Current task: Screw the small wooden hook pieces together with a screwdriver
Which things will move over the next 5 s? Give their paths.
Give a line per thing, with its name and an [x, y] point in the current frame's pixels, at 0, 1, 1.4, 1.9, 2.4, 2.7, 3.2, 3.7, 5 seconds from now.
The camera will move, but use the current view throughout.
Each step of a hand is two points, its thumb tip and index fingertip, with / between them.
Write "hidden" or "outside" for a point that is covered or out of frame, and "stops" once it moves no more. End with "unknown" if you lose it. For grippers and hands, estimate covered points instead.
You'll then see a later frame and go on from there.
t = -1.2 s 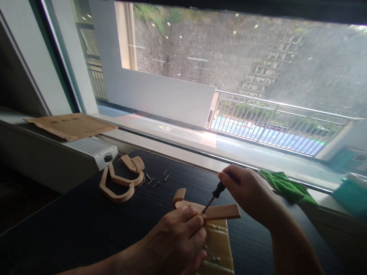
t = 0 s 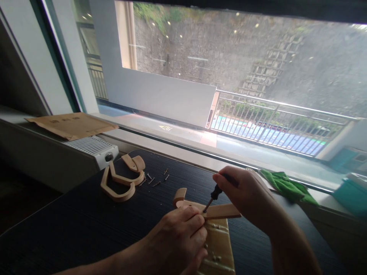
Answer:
black-handled screwdriver: [216, 192] [215, 194] [216, 194] [217, 192] [219, 192] [216, 193] [215, 192] [211, 193] [201, 183]
curved wooden hook: [204, 211] [204, 211] [204, 211] [204, 211] [204, 211] [204, 211] [204, 210] [202, 211] [191, 199]
left hand: [207, 252]/[210, 240] [207, 252]/[210, 239] [208, 252]/[211, 238] [207, 253]/[209, 241] [206, 252]/[210, 241] [208, 253]/[211, 240] [207, 252]/[209, 242] outside [193, 235]/[197, 215]
right hand: [214, 176]/[220, 190] [217, 186]/[213, 187] [219, 183]/[212, 182] [219, 178]/[219, 186] [221, 178]/[220, 186] [218, 183]/[211, 181] [212, 183]/[216, 186] [208, 184]/[212, 187] [200, 175]/[204, 178]

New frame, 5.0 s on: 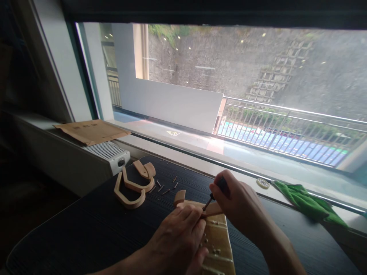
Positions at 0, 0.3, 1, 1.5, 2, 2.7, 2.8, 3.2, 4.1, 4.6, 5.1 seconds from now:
left hand: [206, 251]/[209, 228] [205, 249]/[211, 226] [206, 248]/[212, 225] [206, 249]/[212, 227] [207, 249]/[213, 225] [208, 249]/[214, 225] [207, 248]/[214, 225] [208, 247]/[213, 223] [206, 250]/[212, 223] [203, 249]/[206, 219] [205, 250]/[206, 222]
right hand: [212, 186]/[217, 189] [217, 181]/[222, 187] [218, 179]/[223, 189] [218, 182]/[221, 190] [215, 188]/[217, 192] [219, 183]/[222, 191] [218, 184]/[221, 190] [214, 182]/[219, 192] [220, 184]/[219, 184] [218, 179]/[221, 187] [209, 182]/[213, 188]

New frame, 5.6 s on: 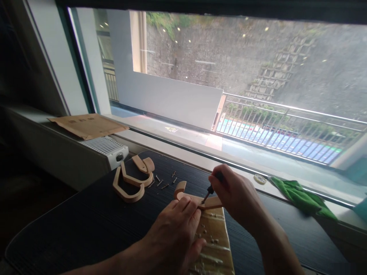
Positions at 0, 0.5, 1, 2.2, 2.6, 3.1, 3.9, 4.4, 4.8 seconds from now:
right hand: [212, 178]/[214, 181] [212, 181]/[212, 181] [214, 179]/[214, 181] [215, 178]/[218, 182] [216, 177]/[218, 184] [214, 181]/[215, 188] [218, 175]/[222, 183] [217, 189]/[215, 192] [219, 188]/[213, 190]

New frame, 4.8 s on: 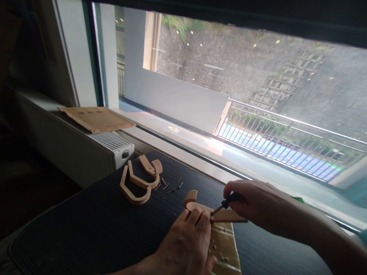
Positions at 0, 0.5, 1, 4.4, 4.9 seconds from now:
left hand: [217, 258]/[213, 223] [215, 257]/[212, 223] [218, 259]/[213, 223] [203, 226]/[211, 221] [219, 255]/[212, 223]
right hand: [235, 202]/[228, 204] [230, 199]/[226, 199] [226, 195]/[229, 200] [225, 195]/[233, 205] [225, 189]/[228, 196]

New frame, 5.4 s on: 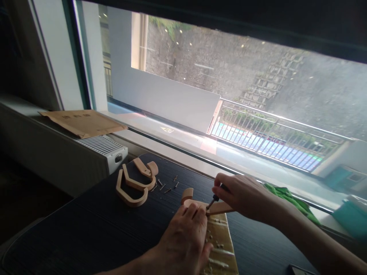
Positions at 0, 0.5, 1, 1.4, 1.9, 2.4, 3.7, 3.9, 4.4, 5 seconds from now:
black-handled screwdriver: [217, 196] [218, 195] [220, 195] [220, 195] [218, 194] [216, 193] [219, 194] [218, 193] [336, 236] outside
left hand: [213, 245]/[210, 218] [212, 243]/[212, 219] [210, 242]/[211, 220] [210, 242]/[212, 221] [212, 245]/[210, 218] [212, 246]/[209, 218] [212, 246]/[209, 217] [211, 245]/[210, 218] [208, 236]/[213, 218] [208, 232]/[214, 218]
right hand: [216, 189]/[220, 193] [217, 186]/[221, 195] [223, 189]/[220, 194] [224, 189]/[222, 193] [218, 185]/[218, 192] [214, 183]/[219, 191] [218, 186]/[218, 181] [221, 185]/[221, 189] [349, 221]/[335, 221] outside

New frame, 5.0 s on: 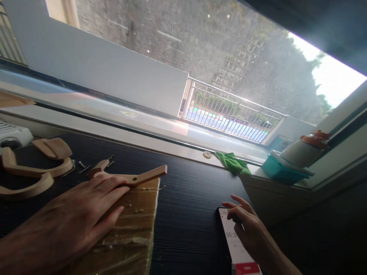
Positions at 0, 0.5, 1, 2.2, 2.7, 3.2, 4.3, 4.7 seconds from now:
black-handled screwdriver: [236, 219] hidden hidden [124, 165] [129, 163] [122, 166] [125, 166] [127, 166]
curved wooden hook: [134, 180] [135, 180] [135, 180] [132, 184] [133, 183] [131, 184] [129, 183] [125, 183]
left hand: [121, 206]/[133, 190] [123, 204]/[134, 190] [124, 204]/[134, 189] [128, 212]/[130, 194] [129, 213]/[132, 194] [127, 212]/[132, 189] [122, 215]/[130, 192] [120, 213]/[128, 195]
right hand: [242, 227]/[229, 223] [264, 265]/[256, 267] [261, 270]/[255, 269] [121, 155]/[128, 163] [125, 150]/[133, 158] [116, 160]/[127, 165] [126, 160]/[131, 165] [124, 160]/[135, 165]

